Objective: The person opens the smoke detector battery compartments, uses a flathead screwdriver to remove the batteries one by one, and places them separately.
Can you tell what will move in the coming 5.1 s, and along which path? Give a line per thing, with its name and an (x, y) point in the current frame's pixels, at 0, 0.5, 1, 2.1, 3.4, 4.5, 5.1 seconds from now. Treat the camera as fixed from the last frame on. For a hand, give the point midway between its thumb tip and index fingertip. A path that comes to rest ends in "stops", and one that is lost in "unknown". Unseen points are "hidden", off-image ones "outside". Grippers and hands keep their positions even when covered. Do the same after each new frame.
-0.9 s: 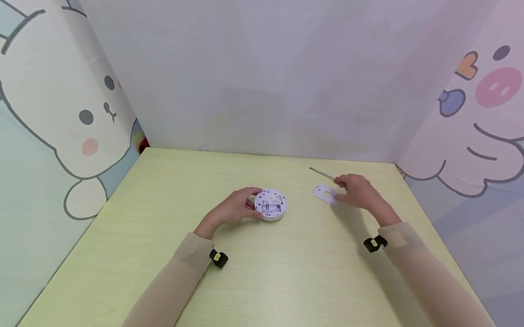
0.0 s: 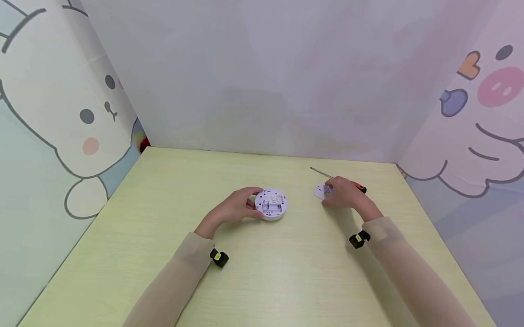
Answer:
white plastic cover plate: (323, 192) (324, 191) (321, 189) (302, 193) (298, 195) stops
right hand: (327, 195) (327, 194) (323, 192) (301, 196) (297, 197) stops

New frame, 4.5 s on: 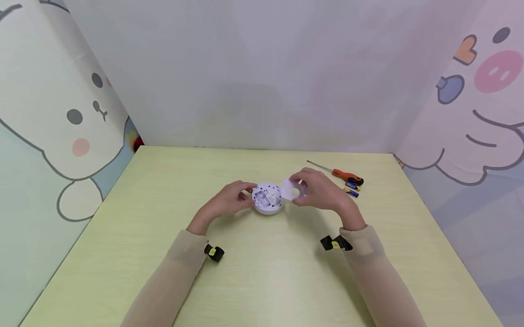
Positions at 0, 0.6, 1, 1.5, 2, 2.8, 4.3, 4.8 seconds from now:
white plastic cover plate: (293, 191) (293, 191) (293, 191) (291, 191) (287, 193) (270, 196) stops
right hand: (292, 193) (292, 193) (292, 193) (290, 194) (285, 196) (269, 198) (267, 201) (278, 199)

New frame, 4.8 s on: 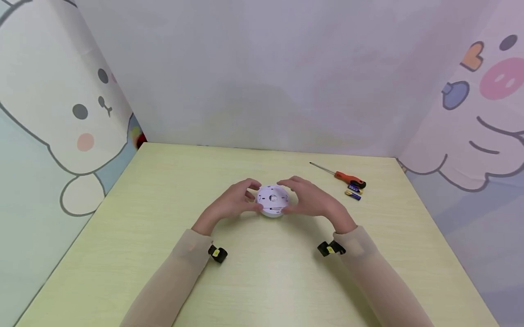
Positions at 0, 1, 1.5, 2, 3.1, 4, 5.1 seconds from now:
right hand: (280, 199) (280, 203) (278, 203) (280, 204) (281, 204) (287, 198) (286, 209)

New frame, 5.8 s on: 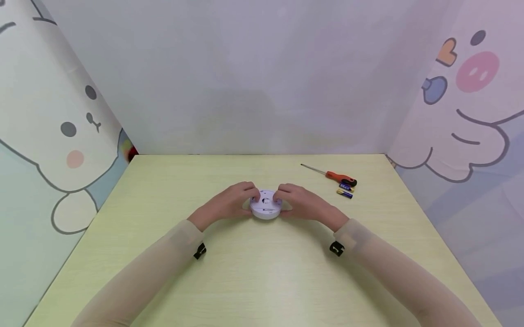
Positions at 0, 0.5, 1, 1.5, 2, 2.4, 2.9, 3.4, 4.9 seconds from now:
round white smoke detector: (265, 204) (265, 204) (266, 202) (266, 195) (267, 189) (267, 190) (266, 193) (265, 197) (263, 201)
left hand: (254, 211) (254, 209) (254, 208) (255, 199) (255, 186) (254, 186) (253, 188) (254, 195) (252, 198)
right hand: (277, 211) (278, 210) (278, 206) (277, 198) (277, 186) (276, 186) (275, 189) (275, 192) (274, 197)

